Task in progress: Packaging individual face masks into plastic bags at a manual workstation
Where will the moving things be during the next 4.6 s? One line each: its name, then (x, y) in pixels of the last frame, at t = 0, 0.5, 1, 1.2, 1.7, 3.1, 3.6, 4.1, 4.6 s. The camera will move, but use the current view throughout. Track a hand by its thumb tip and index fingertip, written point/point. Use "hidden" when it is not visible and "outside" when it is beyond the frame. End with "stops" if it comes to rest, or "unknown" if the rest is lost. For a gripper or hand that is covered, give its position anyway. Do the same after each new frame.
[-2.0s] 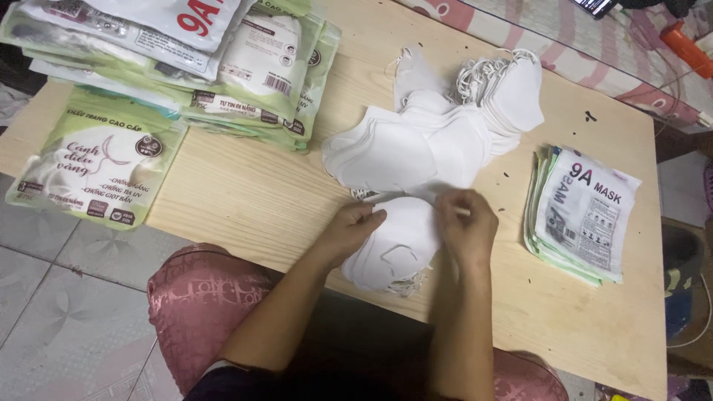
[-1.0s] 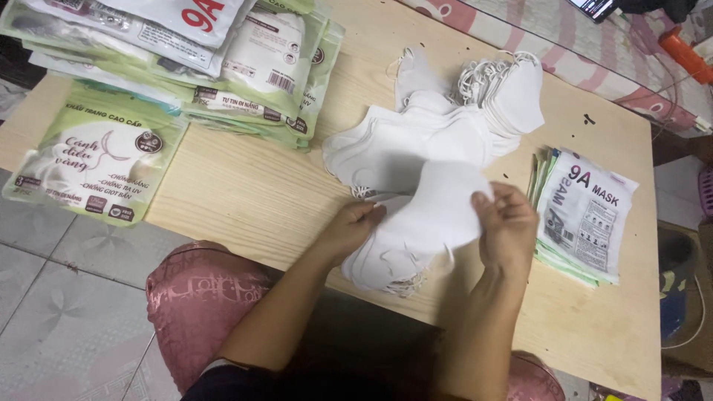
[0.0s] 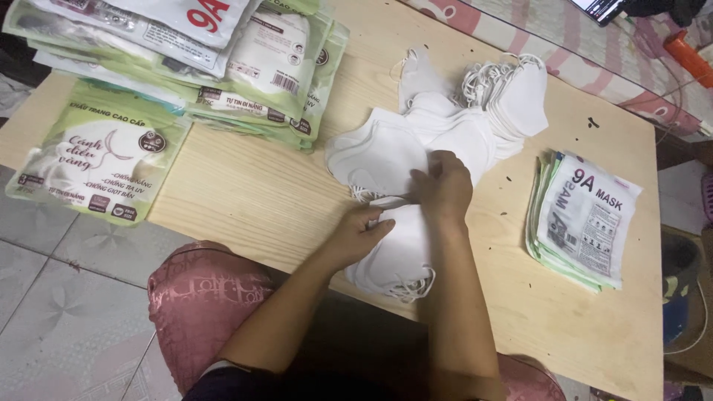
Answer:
stack of white face masks: (394, 251) (401, 248) (385, 260) (398, 251) (388, 251) (389, 222) (386, 227) (392, 235) (383, 225)
white face mask: (381, 156) (435, 144) (434, 223) (417, 175) (457, 222) hidden hidden hidden hidden
white face mask: hidden hidden hidden hidden hidden (430, 149) (479, 213) (410, 226) (450, 217)
left hand: (390, 219)/(389, 228) (395, 215)/(395, 227) (391, 215)/(399, 215) (379, 217)/(387, 222) (382, 212)/(386, 226) (360, 186)/(370, 187) (365, 190)/(377, 193) (374, 194)/(388, 200) (368, 192)/(381, 199)
right hand: (415, 175)/(431, 160) (487, 164)/(495, 160) (479, 215)/(483, 209) (467, 177)/(472, 172) (496, 202)/(498, 202) (449, 167)/(458, 162) (509, 210)/(532, 188) (440, 221)/(451, 205) (490, 225)/(492, 219)

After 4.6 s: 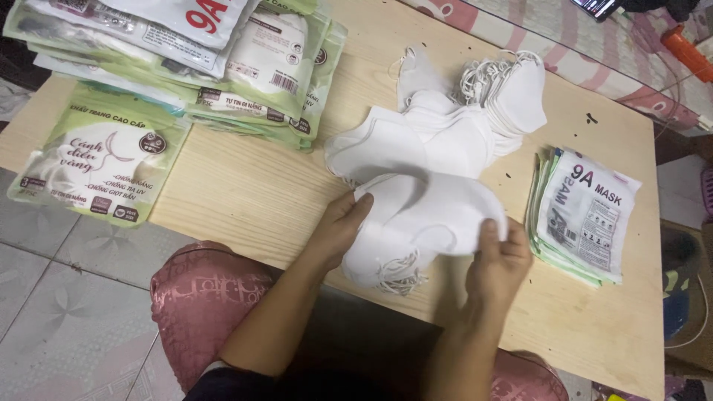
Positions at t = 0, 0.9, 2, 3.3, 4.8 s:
stack of white face masks: (384, 223) (354, 187) (382, 221) (396, 245) (394, 238)
small stack of white face masks: hidden (407, 244) (538, 235) stops
white face mask: hidden hidden (485, 269) (402, 248) hidden
left hand: (368, 190)/(381, 198) (324, 165)/(333, 159) (367, 196)/(373, 193) (391, 219)/(397, 221) (385, 210)/(390, 211)
right hand: (491, 222)/(493, 216) (395, 238)/(424, 200) (522, 242)/(538, 240) (432, 231)/(434, 230) (545, 236)/(552, 232)

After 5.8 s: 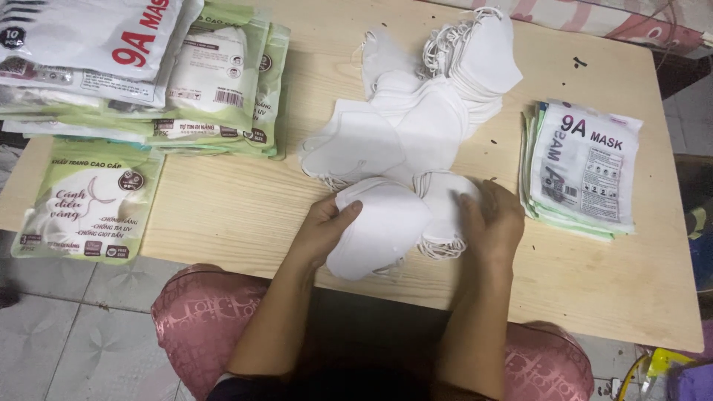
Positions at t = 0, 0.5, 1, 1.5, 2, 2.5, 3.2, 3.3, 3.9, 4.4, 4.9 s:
white face mask: (451, 205) (461, 202) (407, 220) (394, 219) (404, 217) (396, 221) (418, 220) (415, 252) (387, 234) hidden hidden
white face mask: hidden hidden hidden hidden hidden hidden hidden hidden hidden (454, 204) (473, 208)
left hand: (360, 202)/(367, 196) (345, 199)/(338, 163) (359, 190)/(374, 185) (365, 191)/(377, 198) (367, 194)/(384, 187) (365, 193)/(382, 207) (358, 197)/(366, 209) (366, 197)/(375, 208) (369, 209)/(380, 211) (348, 190)/(359, 185) (352, 193)/(361, 191)
right hand: (461, 197)/(480, 184) (490, 194)/(501, 191) (451, 200)/(461, 193) (425, 199)/(436, 194) (436, 200)/(444, 196) (428, 203)/(435, 199) (465, 215)/(474, 208) (446, 220)/(451, 213) (419, 207)/(423, 201) (461, 210)/(489, 193) (527, 200)/(532, 196)

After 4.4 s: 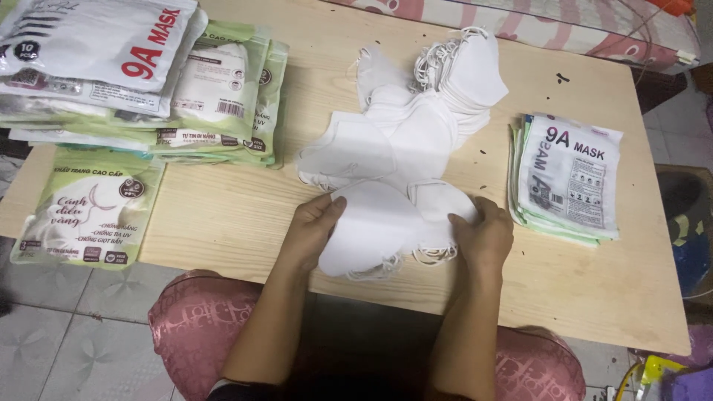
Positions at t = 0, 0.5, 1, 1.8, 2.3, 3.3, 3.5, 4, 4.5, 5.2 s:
stack of white face masks: (370, 228) (369, 228) (371, 239) (348, 210) (347, 210) (359, 223) (368, 228) (368, 226) (361, 222) (367, 233)
white face mask: (446, 212) (463, 215) (378, 239) hidden hidden hidden hidden hidden hidden hidden
white face mask: hidden hidden hidden hidden (398, 212) (433, 227) (381, 228) hidden hidden hidden
white face mask: hidden hidden hidden hidden hidden hidden hidden hidden (442, 208) (373, 232)
left hand: (343, 197)/(353, 193) (347, 201)/(356, 198) (360, 214)/(369, 207) (309, 183)/(315, 171) (304, 184)/(312, 173) (342, 198)/(350, 194) (345, 200)/(353, 194) (344, 202)/(352, 195) (334, 197)/(342, 191) (349, 209)/(356, 201)
right hand: (452, 217)/(479, 201) (513, 206)/(518, 203) (413, 224)/(415, 221) (383, 229)/(404, 208) (382, 226)/(397, 212) (475, 204)/(480, 201) (423, 206)/(425, 203) (433, 204)/(433, 199) (464, 209)/(475, 201) (404, 212)/(408, 209)

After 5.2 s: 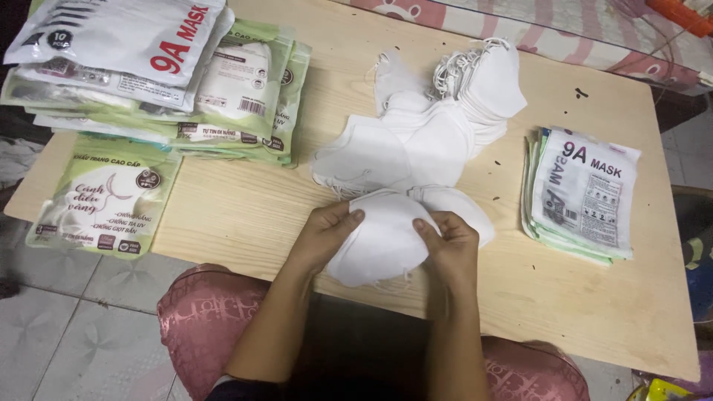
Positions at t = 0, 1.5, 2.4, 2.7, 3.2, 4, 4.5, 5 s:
stack of white face masks: (379, 237) (365, 225) (372, 233) stops
white face mask: hidden hidden (447, 216) (449, 215) (451, 218) (390, 243) hidden hidden
left hand: (363, 213)/(369, 205) (348, 203)/(354, 195) (356, 210)/(360, 202) (356, 209)/(359, 200) (355, 209)/(359, 200) (356, 212)/(360, 205) (360, 212)/(365, 206) (355, 213)/(358, 205)
right hand: (417, 219)/(422, 216) (499, 216)/(500, 217) (455, 220)/(481, 205) (468, 220)/(481, 215) (486, 221)/(490, 214) (436, 220)/(438, 218) (456, 212)/(462, 205) (479, 215)/(485, 214)

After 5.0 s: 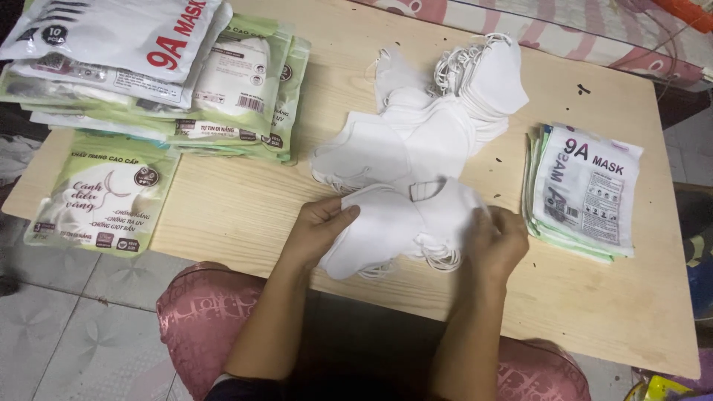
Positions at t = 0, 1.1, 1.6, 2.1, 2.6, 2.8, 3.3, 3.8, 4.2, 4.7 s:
stack of white face masks: (370, 232) (374, 236) (369, 228) (376, 237) (363, 215) (343, 202) (333, 202) (343, 241) (390, 229) (407, 247)
white face mask: hidden hidden (452, 206) (387, 234) hidden hidden hidden hidden hidden hidden
left hand: (356, 210)/(359, 201) (369, 213)/(373, 199) (357, 208)/(360, 194) (361, 210)/(362, 197) (339, 190)/(339, 181) (314, 178)/(319, 173) (308, 174)/(313, 169) (331, 218)/(329, 204) (334, 198)/(349, 209) (378, 202)/(396, 206)
right hand: (481, 212)/(488, 210) (456, 206)/(461, 201) (484, 210)/(493, 209) (423, 218)/(430, 213) (410, 217)/(421, 205) (396, 248)/(407, 226) (434, 230)/(440, 213) (355, 278)/(360, 219) (405, 243)/(405, 243) (410, 263)/(416, 236)

